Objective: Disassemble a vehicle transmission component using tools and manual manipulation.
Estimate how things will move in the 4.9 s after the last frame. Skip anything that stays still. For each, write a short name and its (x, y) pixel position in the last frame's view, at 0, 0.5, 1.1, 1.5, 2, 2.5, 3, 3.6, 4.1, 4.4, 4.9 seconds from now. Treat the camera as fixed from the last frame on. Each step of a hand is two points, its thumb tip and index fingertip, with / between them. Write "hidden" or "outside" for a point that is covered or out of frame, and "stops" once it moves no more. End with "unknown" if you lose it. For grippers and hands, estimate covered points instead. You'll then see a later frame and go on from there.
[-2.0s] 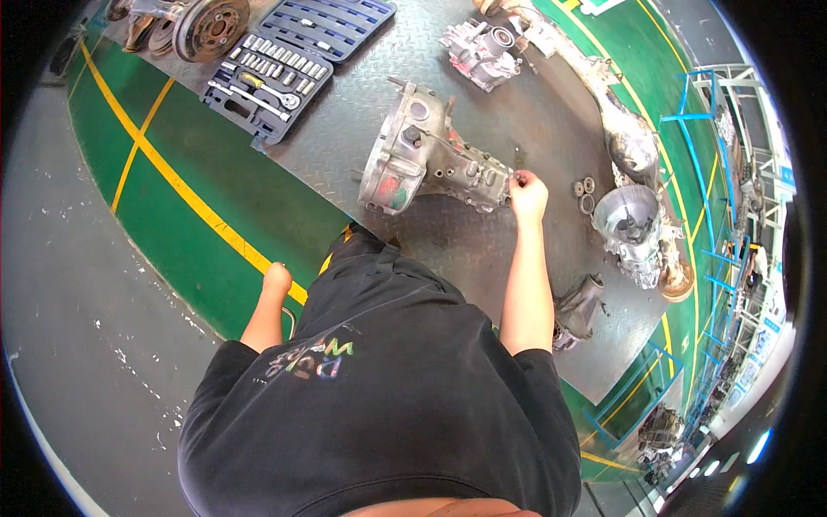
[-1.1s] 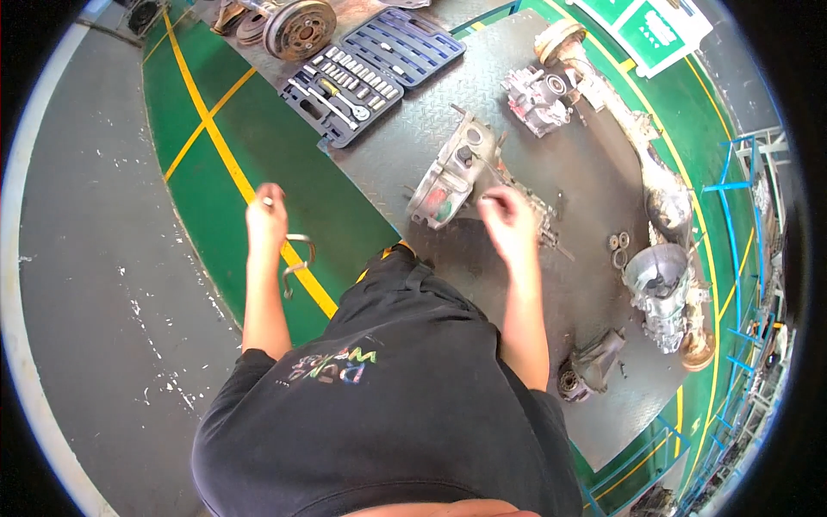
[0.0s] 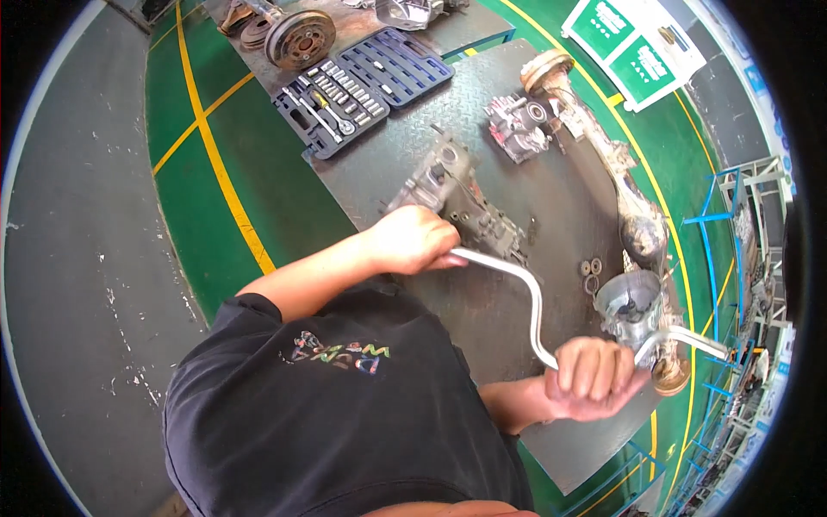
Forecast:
chrome speed handle wrench: (549, 355) (655, 438) outside (439, 506) (480, 466) outside (485, 509) (492, 483) (511, 409) (552, 286) (517, 233)
small chrome socket: (397, 87) (397, 87) (412, 115) (425, 143) (457, 215) (492, 366) (429, 382) (370, 408) (407, 313) (501, 187) (475, 165)
left hand: (458, 267)/(440, 248) (353, 87)/(354, 82) (395, 100)/(400, 94) (389, 103)/(396, 100) (451, 213)/(470, 221) (483, 352)/(501, 348) (434, 404)/(448, 385) (381, 432)/(436, 409) (435, 326)/(463, 309) (436, 165)/(443, 149) (404, 144)/(409, 140)
right hand: (652, 367)/(619, 384) (691, 474)/(677, 460) outside outside outside outside outside (578, 481)/(552, 490) (595, 415)/(572, 415) (624, 316)/(586, 320) (573, 235)/(546, 254)

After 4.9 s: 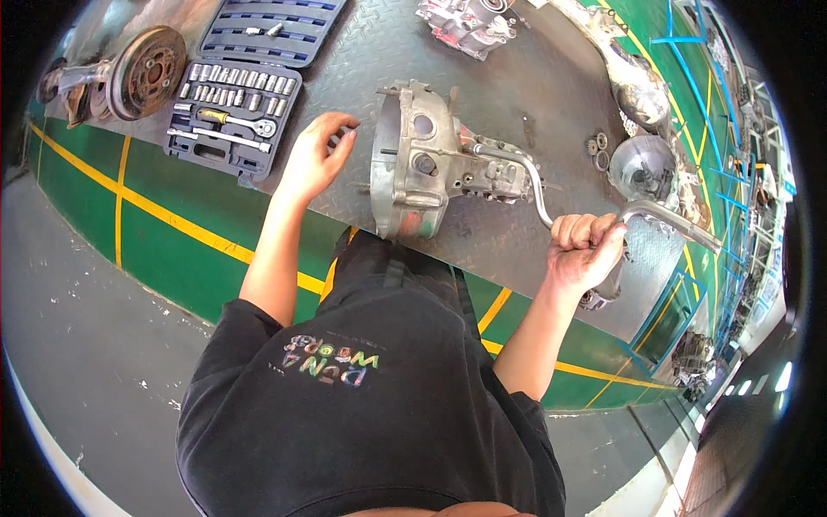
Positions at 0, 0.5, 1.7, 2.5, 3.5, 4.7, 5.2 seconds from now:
chrome speed handle wrench: (556, 225) (606, 204) (563, 142) hidden (644, 154) hidden (525, 178)
left hand: (355, 135)/(357, 124) (701, 269)/(676, 239) (644, 114)/(629, 104) (614, 200)/(608, 173) (625, 173)/(612, 151) (696, 262)/(683, 223) (703, 247)/(659, 211)
right hand: (624, 227)/(593, 244) (565, 177)/(573, 199) (503, 177)/(512, 118) (503, 90)/(486, 71) (558, 129)/(552, 117) (576, 96)/(559, 100) (584, 74)/(564, 79)

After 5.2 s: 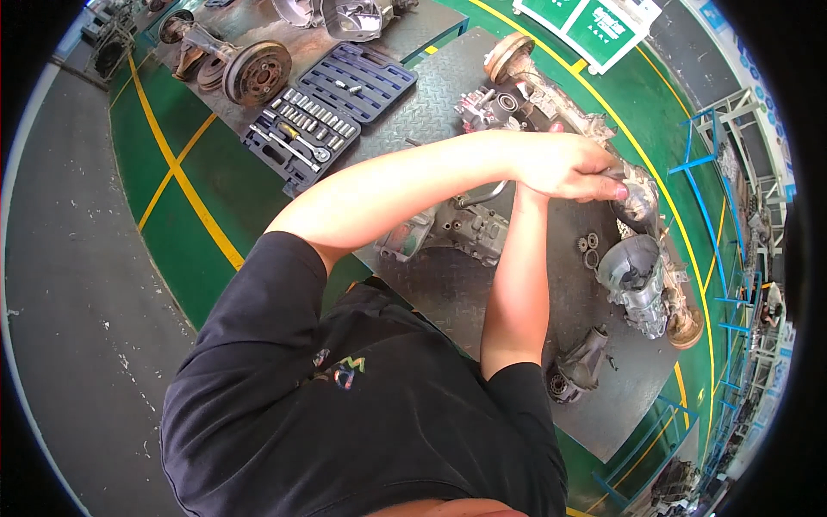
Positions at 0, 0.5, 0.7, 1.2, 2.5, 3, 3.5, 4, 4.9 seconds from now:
chrome speed handle wrench: (488, 194) (506, 150) (513, 131) (534, 185) (526, 181) (370, 131) (259, 281) (271, 333) (281, 343)
left hand: (622, 199)/(584, 194) (600, 186)/(578, 175) (606, 156)/(588, 144) (578, 157)/(560, 154) (580, 160)/(547, 162) (263, 8)/(291, 50) (271, 225)/(269, 231) (280, 289)/(281, 298) (286, 292)/(286, 301)
right hand: (547, 137)/(534, 143) (539, 129)/(527, 136) (497, 132)/(492, 145) (509, 191)/(504, 183) (504, 183)/(504, 177) (478, 194)/(483, 195) (465, 198)/(471, 198) (566, 236)/(555, 243) (491, 198)/(497, 196)

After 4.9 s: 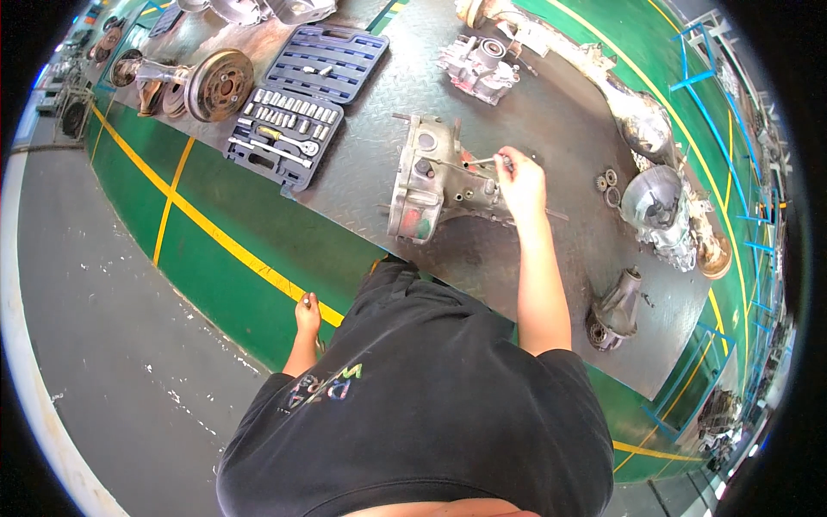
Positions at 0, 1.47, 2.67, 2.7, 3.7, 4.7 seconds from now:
chrome speed handle wrench: (318, 344) (323, 324) (465, 392) (466, 390) (491, 238) (512, 220)
left hand: (311, 293)/(314, 301) (324, 283)/(323, 289) outside/(579, 429) outside/(573, 393) (527, 167)/(520, 190) (590, 203)/(565, 199)
right hand: (499, 160)/(505, 155) (549, 180)/(555, 175) (403, 352)/(397, 327) (405, 353)/(403, 330) (465, 247)/(467, 248) (498, 200)/(491, 193)

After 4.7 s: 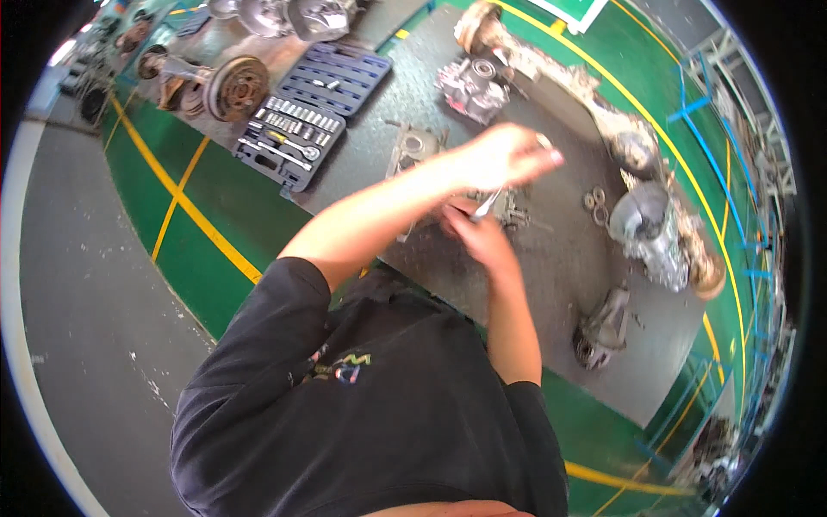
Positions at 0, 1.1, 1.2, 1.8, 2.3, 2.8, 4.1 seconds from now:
chrome speed handle wrench: (485, 207) (492, 203) (494, 203) (504, 202) hidden hidden hidden
left hand: (554, 180)/(533, 184) (529, 176)/(517, 170) (535, 213)/(525, 198) (535, 178)/(512, 194) (552, 171)/(533, 178) (550, 186)/(532, 189) (575, 173)/(562, 162)
right hand: (473, 191)/(468, 188) (462, 225)/(466, 209) (507, 197)/(506, 189) (481, 220)/(471, 205) (466, 211)/(463, 195) (511, 168)/(512, 163) (477, 206)/(473, 198)

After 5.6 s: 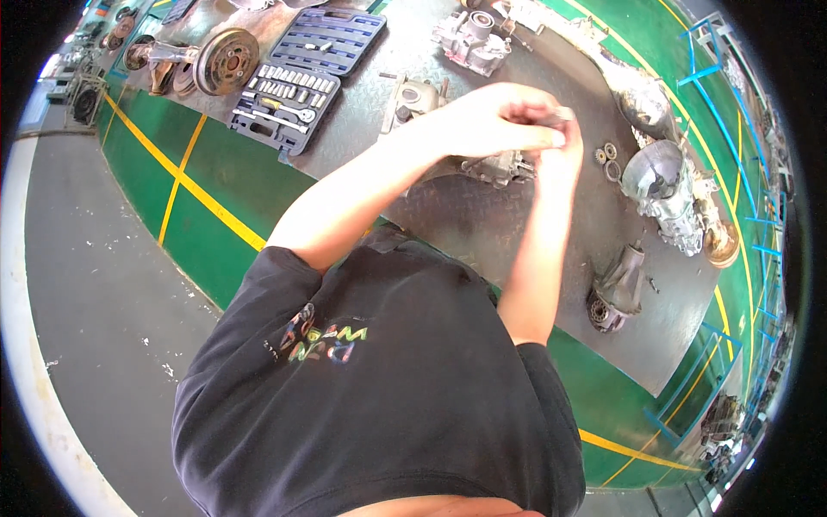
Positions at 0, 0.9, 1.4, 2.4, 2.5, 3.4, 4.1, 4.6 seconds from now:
chrome speed handle wrench: hidden (229, 262) (253, 245) (514, 192) (553, 179) (547, 186) (544, 160) hidden
small chrome socket: hidden (314, 171) (350, 174) hidden hidden hidden hidden hidden
left hand: (565, 135)/(549, 143) (91, 231)/(138, 245) (100, 197)/(147, 223) (606, 99)/(580, 127) (631, 117)/(597, 135) (590, 151)/(565, 161) (567, 172)/(548, 170) (572, 151)/(572, 146)
right hand: (517, 124)/(512, 122) (459, 163)/(463, 169) (472, 173)/(473, 175) (502, 191)/(501, 189) (533, 179)/(524, 189) (537, 175)/(537, 181) (518, 158)/(520, 154) (519, 167)/(519, 156)

